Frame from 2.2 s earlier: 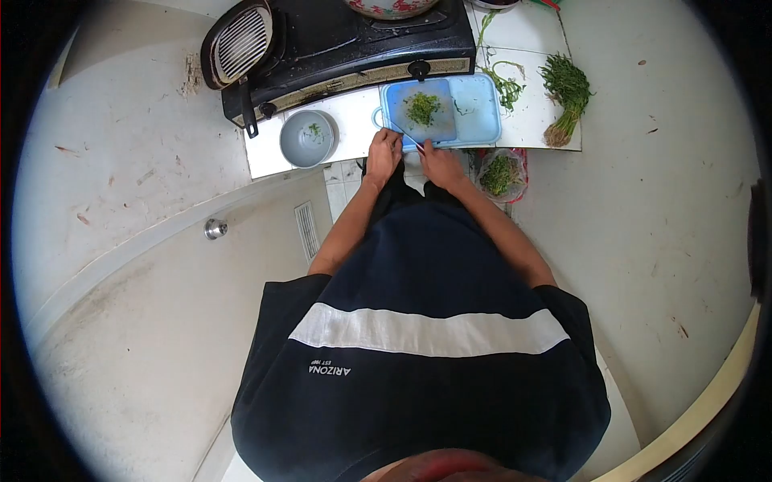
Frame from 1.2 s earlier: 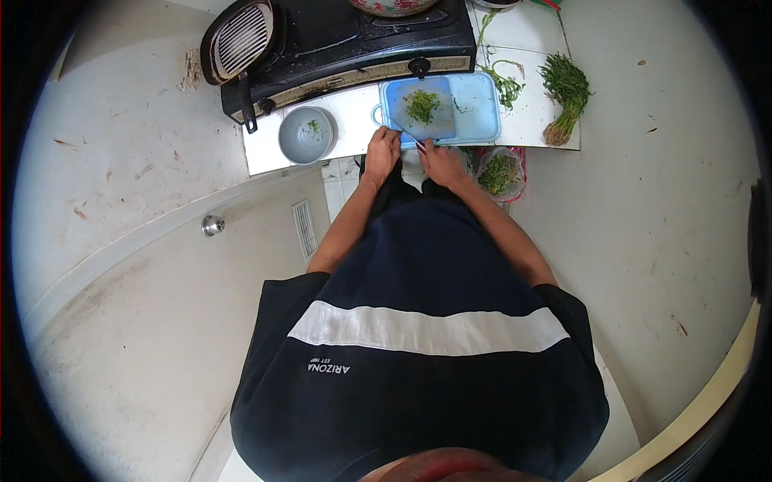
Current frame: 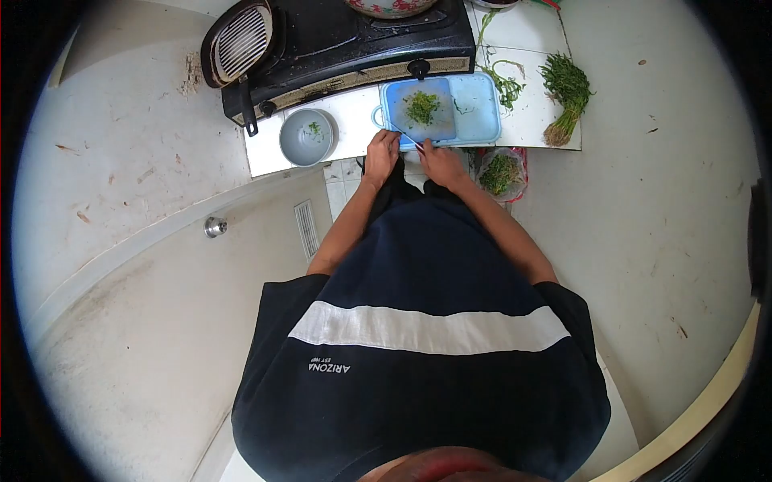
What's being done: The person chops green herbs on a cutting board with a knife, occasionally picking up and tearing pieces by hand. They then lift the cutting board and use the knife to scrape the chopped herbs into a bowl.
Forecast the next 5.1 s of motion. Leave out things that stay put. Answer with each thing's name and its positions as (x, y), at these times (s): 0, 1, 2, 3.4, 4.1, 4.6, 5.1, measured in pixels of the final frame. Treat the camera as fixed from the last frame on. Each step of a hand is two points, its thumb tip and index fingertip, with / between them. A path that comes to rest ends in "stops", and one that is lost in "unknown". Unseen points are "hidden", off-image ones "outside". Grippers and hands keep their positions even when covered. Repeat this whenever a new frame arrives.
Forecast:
red-handled kitchen knife: (413, 140) (414, 139) (427, 130) (414, 137) stops

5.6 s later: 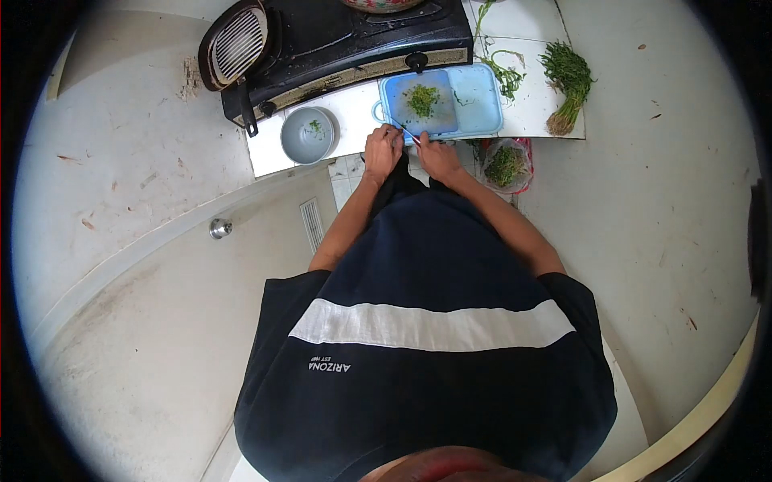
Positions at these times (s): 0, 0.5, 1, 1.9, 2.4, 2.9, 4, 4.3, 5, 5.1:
red-handled kitchen knife: (410, 134) (411, 134) (415, 132) (414, 130) (407, 134) (414, 130) (422, 113) (427, 117) (488, 170) (490, 179)
left hand: (400, 139)/(400, 133) (399, 139)/(400, 133) (399, 132)/(399, 130) (401, 130)/(391, 133) (400, 131)/(392, 133) (400, 132)/(391, 135) (392, 132)/(388, 118) (410, 126)/(417, 102) (457, 106)/(459, 100) (459, 105)/(462, 100)
right hand: (418, 148)/(426, 141) (420, 150)/(429, 144) (425, 149)/(434, 142) (423, 146)/(433, 139) (414, 147)/(423, 139) (422, 141)/(432, 135) (434, 131)/(442, 126) (439, 134)/(448, 129) (482, 181)/(486, 185) (481, 191)/(485, 198)

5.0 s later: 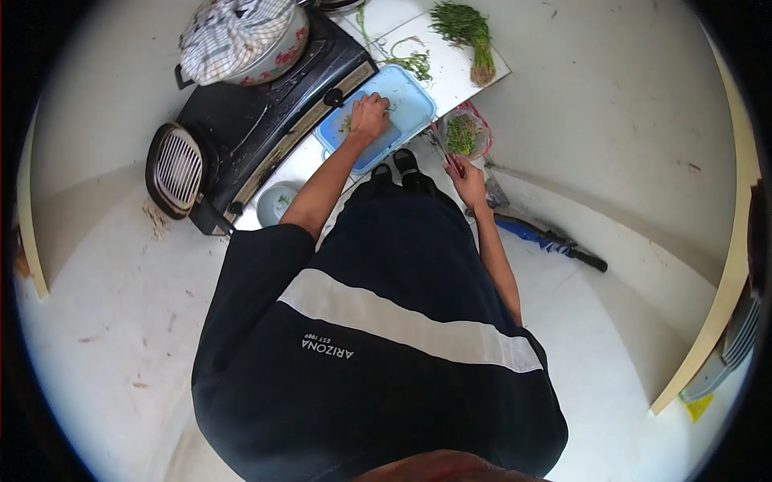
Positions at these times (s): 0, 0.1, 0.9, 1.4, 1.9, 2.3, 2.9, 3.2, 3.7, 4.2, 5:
red-handled kitchen knife: (445, 152) (452, 158) (447, 164) (456, 166) (459, 145) (438, 91) (443, 104) (450, 107) (431, 114) (441, 121) (426, 99)
small green herb sprig: hidden hidden hidden hidden (406, 105) (406, 119) (402, 133) (407, 133) (404, 141) (407, 146) (403, 141)
left hand: (388, 115)/(387, 108) (390, 113)/(389, 107) (382, 102)/(385, 99) (382, 104)/(381, 98) (404, 107)/(407, 108) (406, 122)/(408, 124) (392, 137)/(396, 133) (392, 141)/(395, 133) (395, 140)/(398, 135) (400, 147)/(397, 137) (401, 150)/(401, 142)
right hand: (446, 165)/(452, 165) (450, 173)/(457, 176) (443, 174)/(444, 180) (451, 175)/(452, 181) (451, 151)/(447, 156) (408, 119)/(420, 114) (410, 126)/(423, 126) (414, 127)/(428, 126) (406, 138)/(418, 138) (411, 143)/(424, 148) (404, 137)/(419, 130)

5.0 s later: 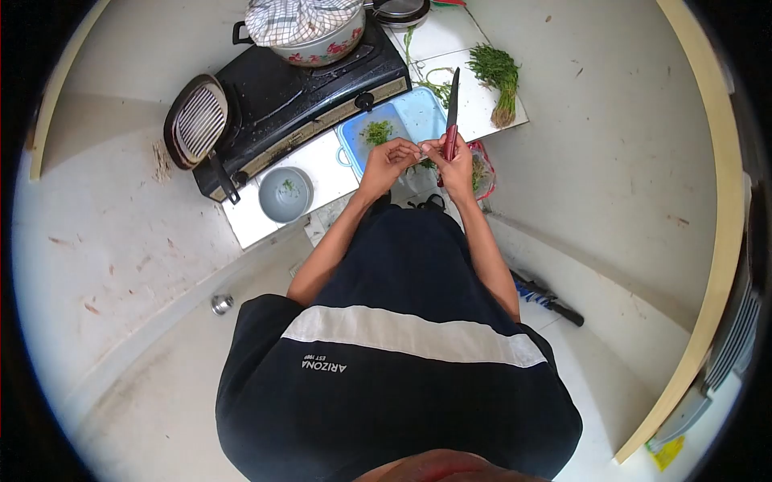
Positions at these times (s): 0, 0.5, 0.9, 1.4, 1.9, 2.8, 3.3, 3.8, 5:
red-handled kitchen knife: (452, 118) (450, 114) (416, 118) (398, 116) (385, 113) (376, 114) (381, 151) (383, 173) (378, 168)
small green herb sprig: (421, 151) (428, 157) (396, 157) (370, 150) (368, 154) (363, 153) (359, 165) stops
left hand: (417, 159)/(419, 151) (424, 163)/(422, 159) (392, 161)/(391, 158) (357, 150)/(361, 147) (366, 155)/(364, 146) (361, 156)/(366, 150) (357, 164)/(357, 163) stops
right hand: (424, 147)/(438, 144) (430, 148)/(441, 142) (399, 156)/(411, 148) (379, 146)/(391, 143) (368, 151)/(380, 142) (365, 151)/(375, 142) (385, 166)/(393, 170) (391, 187)/(402, 187) (386, 180)/(396, 176)

